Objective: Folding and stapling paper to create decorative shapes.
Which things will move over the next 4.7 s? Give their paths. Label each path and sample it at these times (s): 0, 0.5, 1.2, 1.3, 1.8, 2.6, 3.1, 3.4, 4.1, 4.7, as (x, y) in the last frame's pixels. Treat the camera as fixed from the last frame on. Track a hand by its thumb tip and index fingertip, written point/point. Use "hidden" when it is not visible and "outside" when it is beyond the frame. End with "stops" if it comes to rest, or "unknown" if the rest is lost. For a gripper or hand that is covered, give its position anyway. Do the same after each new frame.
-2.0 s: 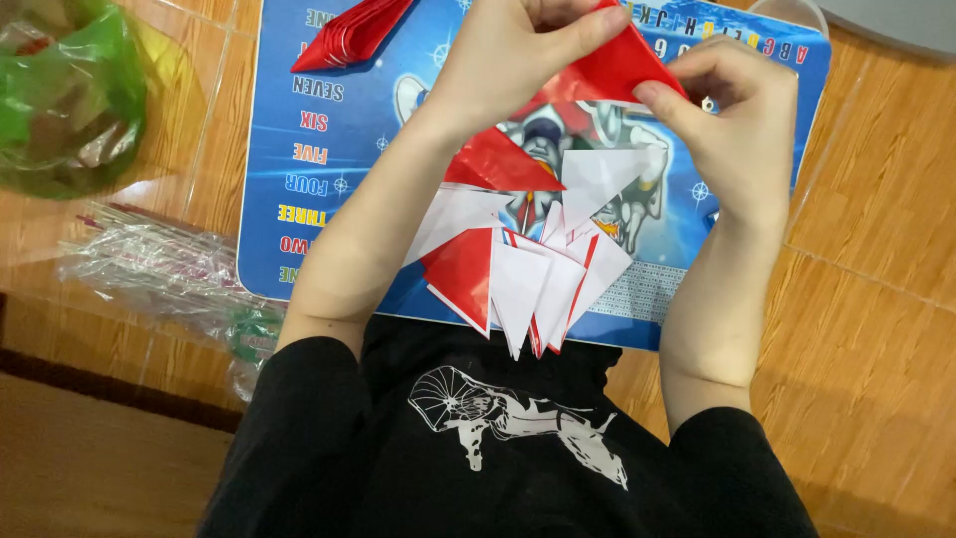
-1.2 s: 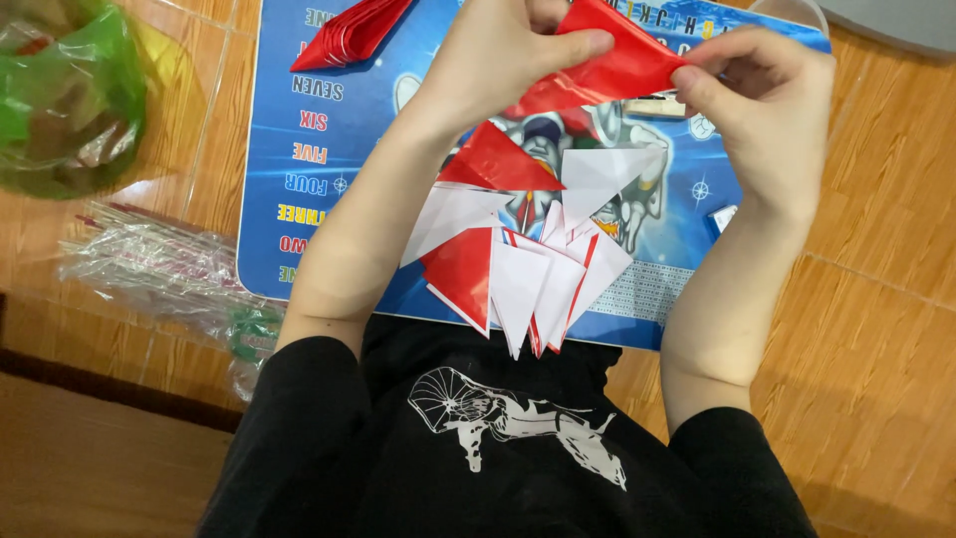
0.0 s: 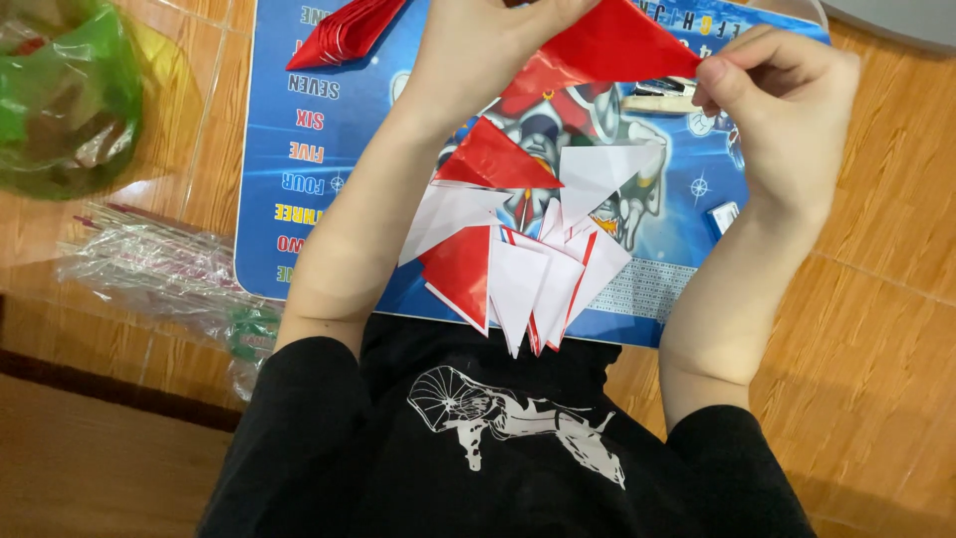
red paper folded into a petal: (609, 48) (575, 55) (560, 86) (558, 86) (556, 103) (551, 116) (547, 119) (552, 121) (552, 127) (578, 87)
left hand: outside (558, 1)/outside (556, 77)/(556, 59) (549, 70)/(553, 61) (537, 121)/(548, 95) (530, 125)/(535, 112) (527, 131)/(540, 115) (527, 129)/(538, 116) (516, 136)/(538, 122) (577, 110)/(586, 67)
right hand: (706, 62)/(715, 74) (663, 66)/(666, 69) (578, 83)/(588, 77) (579, 88)/(583, 76) (575, 121)/(574, 96) (582, 135)/(580, 121) (579, 142)/(570, 130) (572, 143)/(574, 121) (576, 150)/(568, 135) (626, 79)/(638, 76)

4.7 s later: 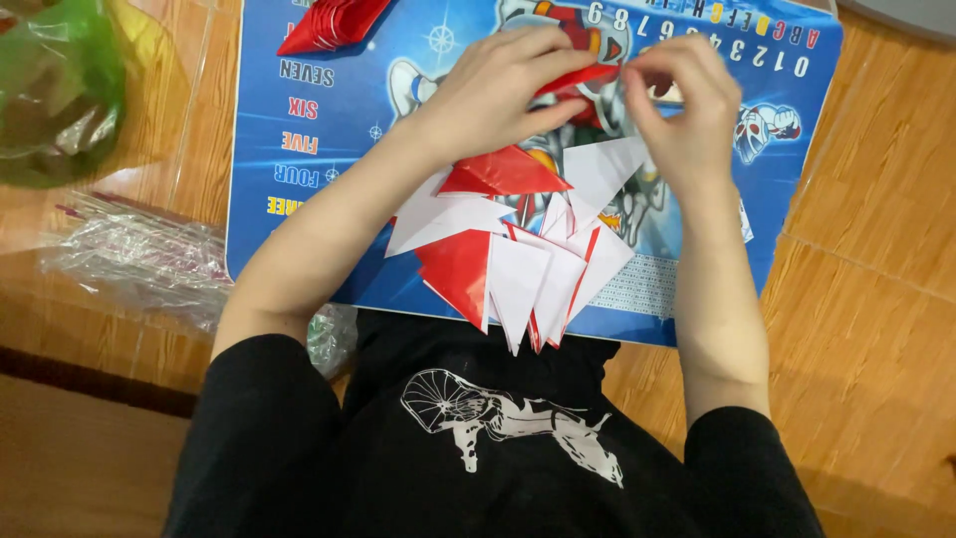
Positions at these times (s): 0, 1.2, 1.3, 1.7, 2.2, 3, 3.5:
red paper folded into a petal: (577, 79) (693, 45) (702, 49) (704, 60) (692, 75) (653, 91) (660, 97)
left hand: (575, 103)/(584, 58) (688, 66)/(701, 12) (690, 66)/(696, 33) (678, 70)/(688, 52) (674, 76)/(685, 63) (667, 73)/(672, 64) (671, 75)/(663, 74)
right hand: (625, 70)/(638, 67) (758, 37)/(745, 34) (763, 32)/(750, 36) (763, 43)/(747, 48) (774, 45)/(755, 56) (731, 37)/(724, 22) (724, 43)/(720, 62)

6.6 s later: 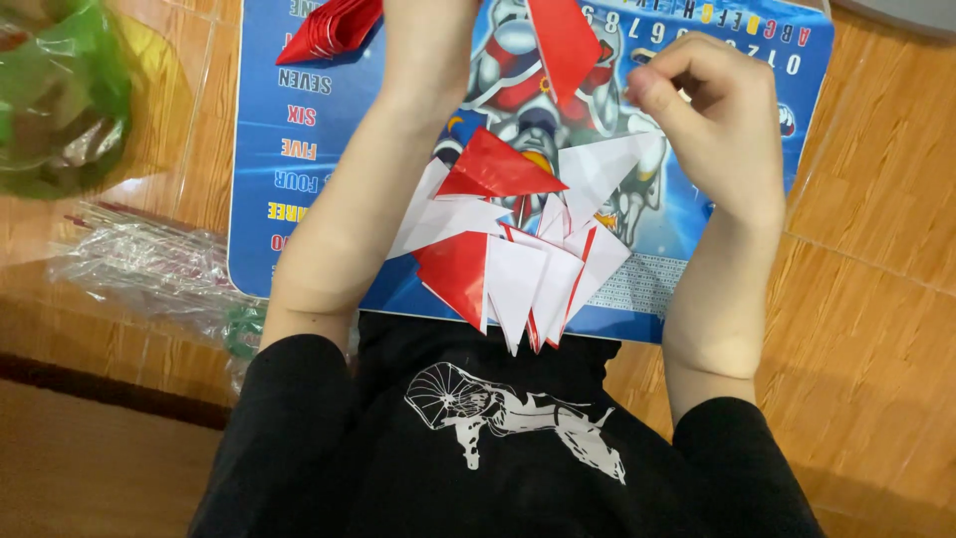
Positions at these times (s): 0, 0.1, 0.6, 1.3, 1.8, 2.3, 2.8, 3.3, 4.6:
red paper folded into a petal: hidden (575, 56) (594, 38) (566, 106) (574, 47) (628, 41) (639, 47) (645, 50) (648, 76)
right hand: (637, 78)/(643, 81) (609, 79)/(633, 38) (597, 88)/(605, 43) (654, 42)/(647, 35) (660, 28)/(651, 22) (648, 13)/(659, 0) (656, 13)/(680, 6) (649, 27)/(673, 27) (643, 80)/(667, 81)

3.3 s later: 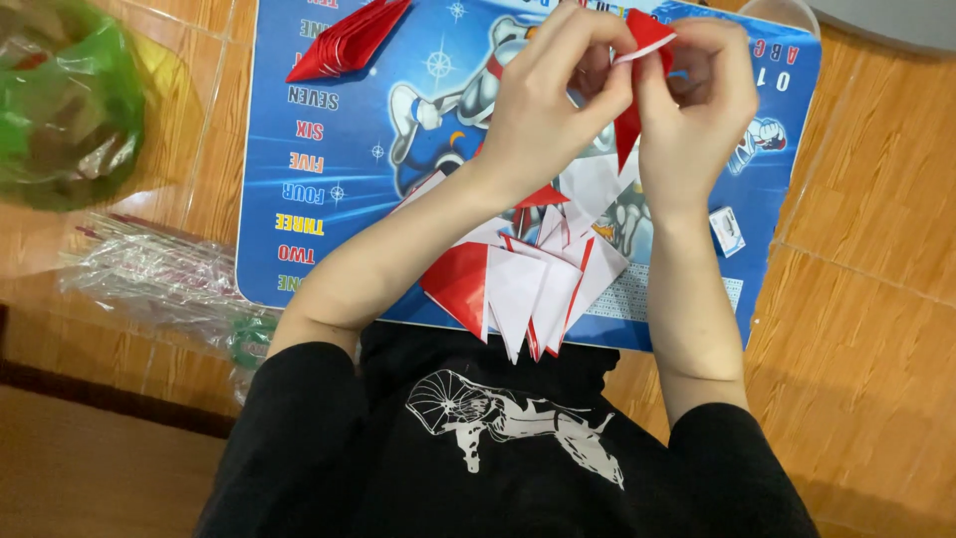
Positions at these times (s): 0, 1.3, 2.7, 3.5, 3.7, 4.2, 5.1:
red paper folded into a petal: (639, 67) (643, 92) (719, 42) (724, 46) (719, 46) (691, 50) (658, 10)
small cream stapler: (642, 110) (642, 110) (642, 110) (642, 110) (642, 110) (648, 105) (658, 96)
left hand: (624, 64)/(621, 46) (622, 57)/(632, 55) (647, 83)/(663, 48) (638, 80)/(649, 58) (626, 61)/(640, 43) (607, 35)/(628, 22) (583, 6)/outside
right hand: (643, 45)/(665, 45) (638, 95)/(660, 97) (685, 62)/(665, 66) (684, 64)/(667, 73) (653, 62)/(653, 58) (621, 86)/(636, 69) (645, 129)/(659, 84)

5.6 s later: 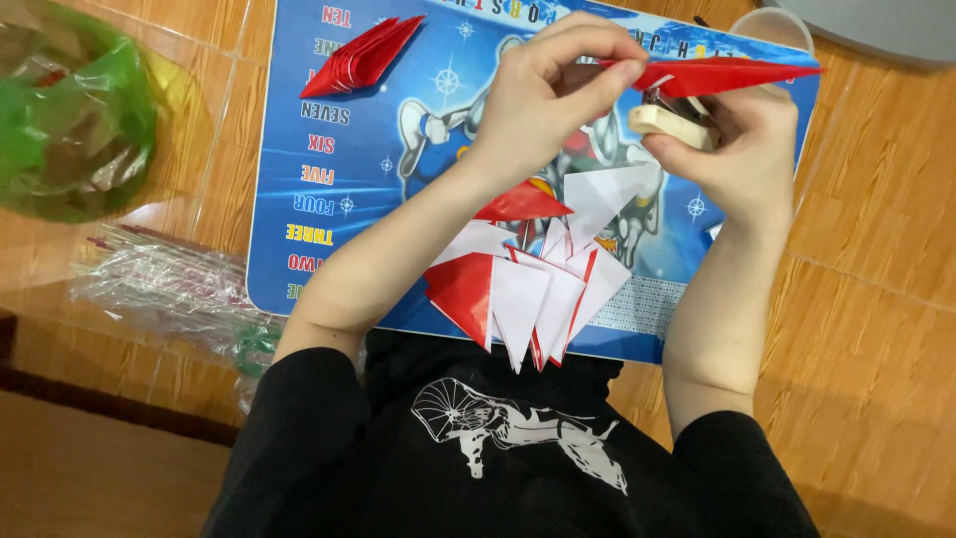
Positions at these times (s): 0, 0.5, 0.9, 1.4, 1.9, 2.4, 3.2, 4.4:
red paper folded into a petal: (710, 76) (725, 82) (706, 110) outside (652, 18) (637, 68) (627, 86) (555, 46)
small cream stapler: (672, 120) (676, 119) (670, 130) (651, 97) (621, 112) stops
stack of folded red paper petals: (360, 58) (360, 58) (360, 58) (360, 58) (360, 58) (360, 58) (360, 58) (422, 11)
left hand: (626, 72)/(638, 60) (628, 86)/(642, 68) (636, 143)/(648, 86) (592, 30)/outside (600, 54)/(617, 33) (609, 73)/(622, 51) (627, 100)/(613, 92) (437, 59)/(427, 14)
right hand: (647, 141)/(663, 92) (646, 135)/(674, 91) (636, 141)/(678, 99) (635, 129)/(648, 87) (684, 59)/(671, 16) (650, 59)/(652, 50) (638, 79)/(645, 44) (543, 93)/(555, 82)

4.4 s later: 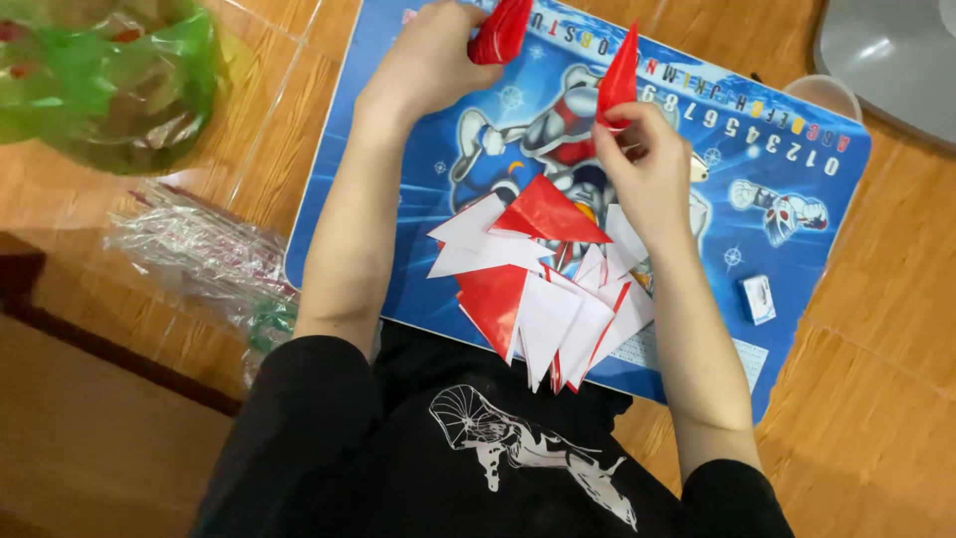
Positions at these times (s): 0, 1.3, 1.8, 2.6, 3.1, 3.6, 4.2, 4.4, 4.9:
red paper folded into a petal: (618, 82) (546, 34) hidden hidden hidden hidden hidden hidden hidden
stack of folded red paper petals: (502, 30) (524, 37) (495, 49) (448, 58) stops
red and white paper triangle: (547, 214) (547, 214) (547, 214) (583, 188) (605, 158) (599, 108) (573, 130) (575, 131) (614, 154)
left hand: (501, 76)/(500, 34) (523, 74)/(514, 9) (503, 72)/(489, 38) (575, 143)/(588, 123) (575, 135)/(564, 141) (576, 121)/(582, 97) (551, 90)/(559, 89) (552, 91)/(559, 92) (597, 160)/(615, 131)
right hand: (599, 123)/(612, 115) (528, 72)/(533, 61) (544, 83)/(541, 68) (612, 168)/(616, 158) (654, 136)/(659, 123) (628, 127)/(647, 86) (607, 141)/(607, 150) (612, 135)/(612, 144) (610, 162)/(622, 154)

